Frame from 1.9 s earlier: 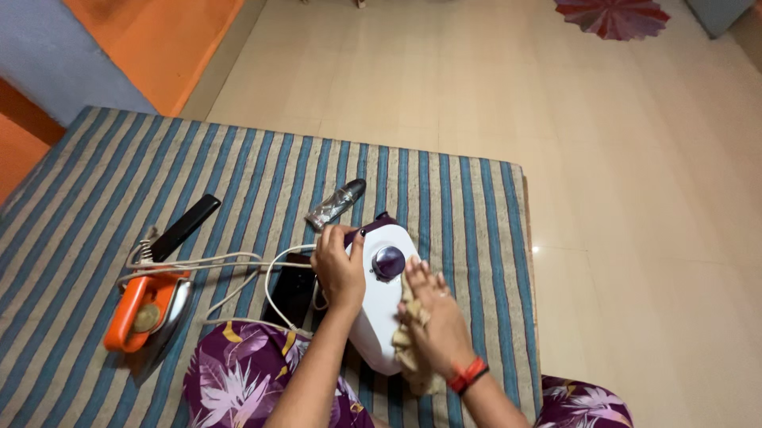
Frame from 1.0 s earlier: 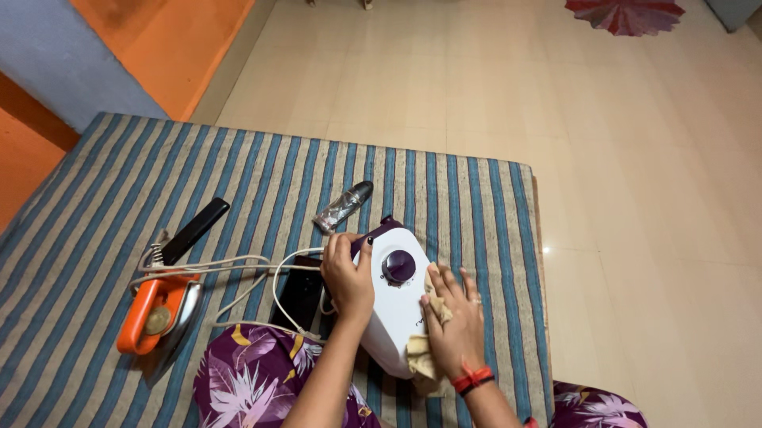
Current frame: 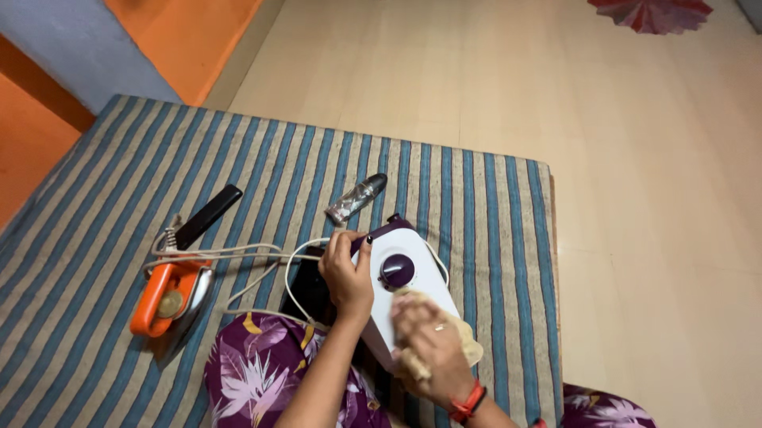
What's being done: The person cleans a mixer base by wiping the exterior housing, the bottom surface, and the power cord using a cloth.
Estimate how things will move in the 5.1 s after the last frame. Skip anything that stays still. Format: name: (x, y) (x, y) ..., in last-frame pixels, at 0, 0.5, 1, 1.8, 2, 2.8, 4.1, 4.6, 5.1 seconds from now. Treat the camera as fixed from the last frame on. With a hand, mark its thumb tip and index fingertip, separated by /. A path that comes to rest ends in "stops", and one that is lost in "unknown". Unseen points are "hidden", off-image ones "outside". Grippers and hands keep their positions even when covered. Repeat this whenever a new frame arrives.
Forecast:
white and purple mixer base: (396, 297) (407, 294) (407, 292) (402, 297) (401, 297) (400, 298) (400, 295) (400, 293) (399, 315)
beige cloth: (431, 336) (431, 337) (434, 344) (443, 343) (453, 337) (442, 318) (449, 320) (431, 264) (443, 322)
left hand: (367, 240)/(361, 237) (379, 237)/(372, 237) (383, 230)/(375, 232) (389, 232)/(382, 230) (386, 230)/(379, 229) (383, 234)/(374, 233) (381, 231)/(375, 231) (380, 231)/(374, 226) (430, 239)/(429, 223)
right hand: (390, 345)/(390, 321) (391, 344)/(413, 293) (422, 344)/(437, 299) (432, 310)/(440, 273) (430, 281)/(436, 249) (398, 332)/(390, 297) (434, 266)/(419, 240) (389, 186)/(380, 161) (457, 236)/(454, 212)

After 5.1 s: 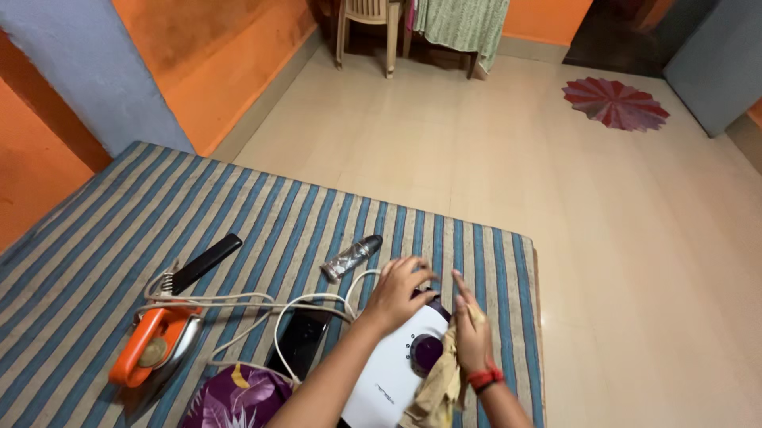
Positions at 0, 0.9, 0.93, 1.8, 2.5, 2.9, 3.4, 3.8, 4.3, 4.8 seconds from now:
white and purple mixer base: (399, 369) (384, 343) (383, 343) (380, 344) (383, 339) (381, 337) (390, 340) (380, 338) (382, 341) (380, 334)
beige cloth: (441, 380) (416, 373) (414, 378) (451, 336) (436, 306) (454, 326) outside (436, 316) (432, 289) (452, 360)
left hand: (433, 295)/(432, 279) (397, 280)/(393, 269) (396, 279)/(392, 269) (392, 283)/(390, 277) (395, 278)/(396, 270) (398, 276)/(398, 271) (393, 278)/(391, 276) (392, 280)/(391, 275) (390, 279)/(390, 275) (388, 274)/(385, 285)
right hand: (458, 294)/(456, 271) (437, 321)/(462, 292) (431, 329)/(455, 300) (436, 366)/(437, 327) (436, 307)/(403, 295) (448, 341)/(435, 323) outside/(435, 414) (430, 318)/(436, 292) (415, 291)/(409, 276) (437, 379)/(433, 352)

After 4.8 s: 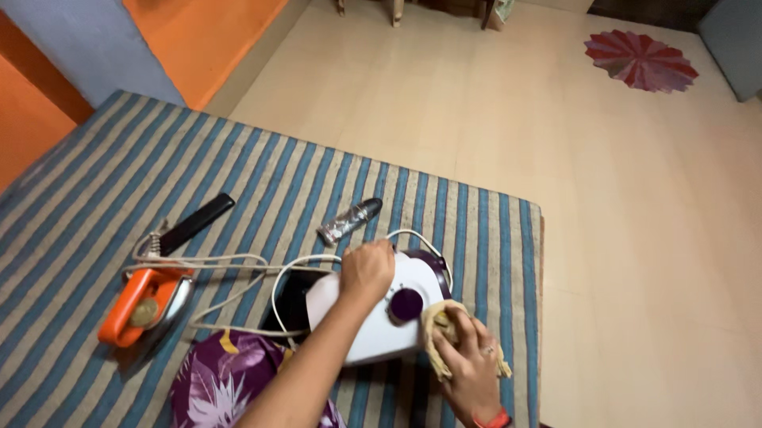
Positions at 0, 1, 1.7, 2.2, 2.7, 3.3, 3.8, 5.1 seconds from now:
beige cloth: (452, 336) (435, 268) (433, 270) (438, 316) (441, 357) (424, 330) (416, 347) (422, 342)
left hand: (390, 246)/(386, 257) (382, 254)/(378, 271) (383, 265)/(370, 252) (386, 263)/(380, 267) (386, 250)/(382, 257) (386, 252)/(381, 259) (389, 257)/(384, 263) (399, 256)/(391, 256)
right hand: (436, 355)/(434, 328) (411, 268)/(408, 253) (414, 269)/(404, 251) (429, 341)/(432, 304) (437, 378)/(432, 364) (444, 290)/(445, 269) (418, 353)/(423, 317) (436, 346)/(424, 317)

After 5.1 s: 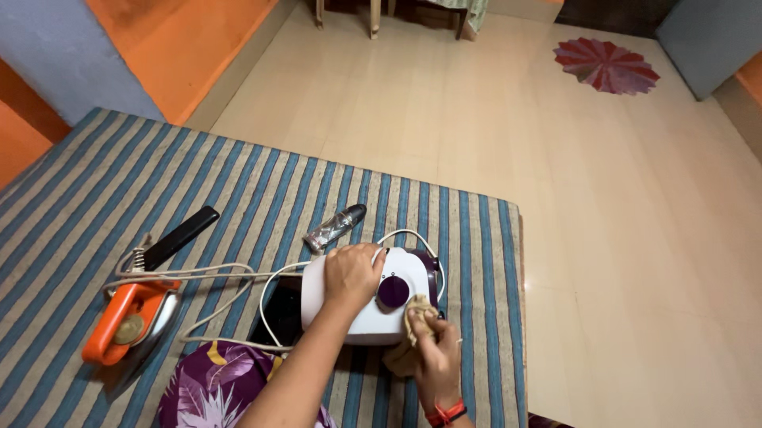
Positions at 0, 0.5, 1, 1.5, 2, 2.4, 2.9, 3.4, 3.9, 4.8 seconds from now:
beige cloth: (412, 333) (472, 375) (401, 282) (424, 315) (441, 320) (433, 295) (441, 323) (438, 297) (440, 310) (440, 320)
left hand: (385, 250)/(378, 251) (386, 260)/(387, 262) (392, 252)/(388, 259) (393, 249)/(391, 254) stops
right hand: (426, 336)/(413, 308) (499, 373)/(488, 349) (408, 287)/(397, 276) (429, 343)/(407, 308) (433, 310)/(413, 297) (428, 293)/(408, 269) (431, 326)/(418, 314) (437, 304)/(422, 287) (438, 327)/(435, 313) (442, 328)/(426, 291)

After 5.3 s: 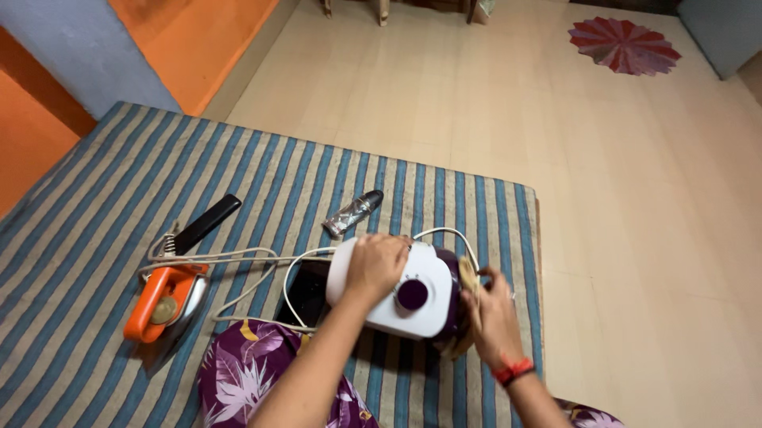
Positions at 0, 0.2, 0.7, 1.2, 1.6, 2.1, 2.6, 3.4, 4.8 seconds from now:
white and purple mixer base: (393, 288) (395, 293) (393, 290) (404, 295) (400, 276) (415, 279) (421, 275) (412, 281) (415, 270)
beige cloth: (466, 303) (481, 365) (451, 251) (408, 265) (434, 281) (428, 231) (466, 336) (454, 289) (444, 253)
left hand: (407, 245)/(410, 244) (401, 245)/(403, 230) (370, 245)/(359, 234) (369, 238)/(373, 227) (388, 220)/(394, 213) (399, 217)/(402, 213) (420, 218)/(418, 220) (408, 298)/(400, 280) (446, 309)/(425, 282)
right hand: (468, 292)/(467, 276) (536, 341)/(519, 335) (465, 237)/(450, 229) (416, 263)/(407, 253) (446, 282)/(441, 261) (434, 228)/(427, 226) (497, 351)/(483, 334) (504, 236)/(497, 228) (444, 251)/(435, 237)

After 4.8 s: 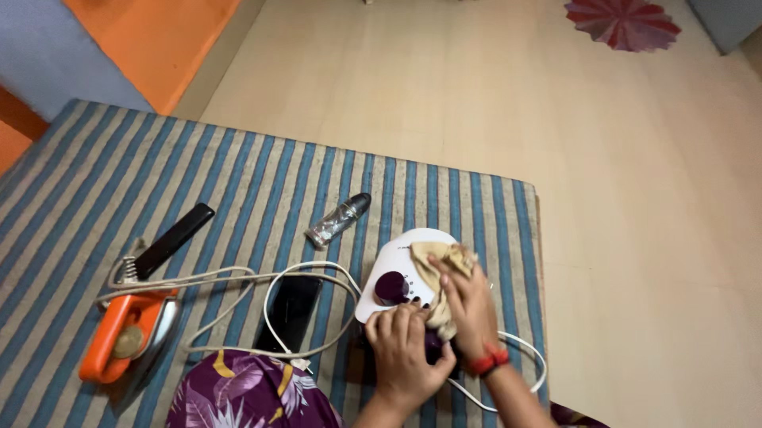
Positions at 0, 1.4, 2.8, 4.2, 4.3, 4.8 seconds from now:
white and purple mixer base: (411, 297) (428, 295) (430, 297) (444, 305) (446, 297) (440, 312)
beige cloth: (443, 277) (470, 315) (455, 307) (465, 335) (467, 327) (477, 412)
left hand: (446, 341)/(422, 312) (431, 334)/(430, 311) (387, 306)/(399, 298) (391, 302)/(406, 281) (390, 302)/(404, 282) (379, 294)/(393, 278)
right hand: (444, 275)/(432, 258) (469, 337)/(473, 308) (417, 317)/(436, 277) (463, 361)/(458, 333) (470, 361)/(464, 335) outside/(486, 404)

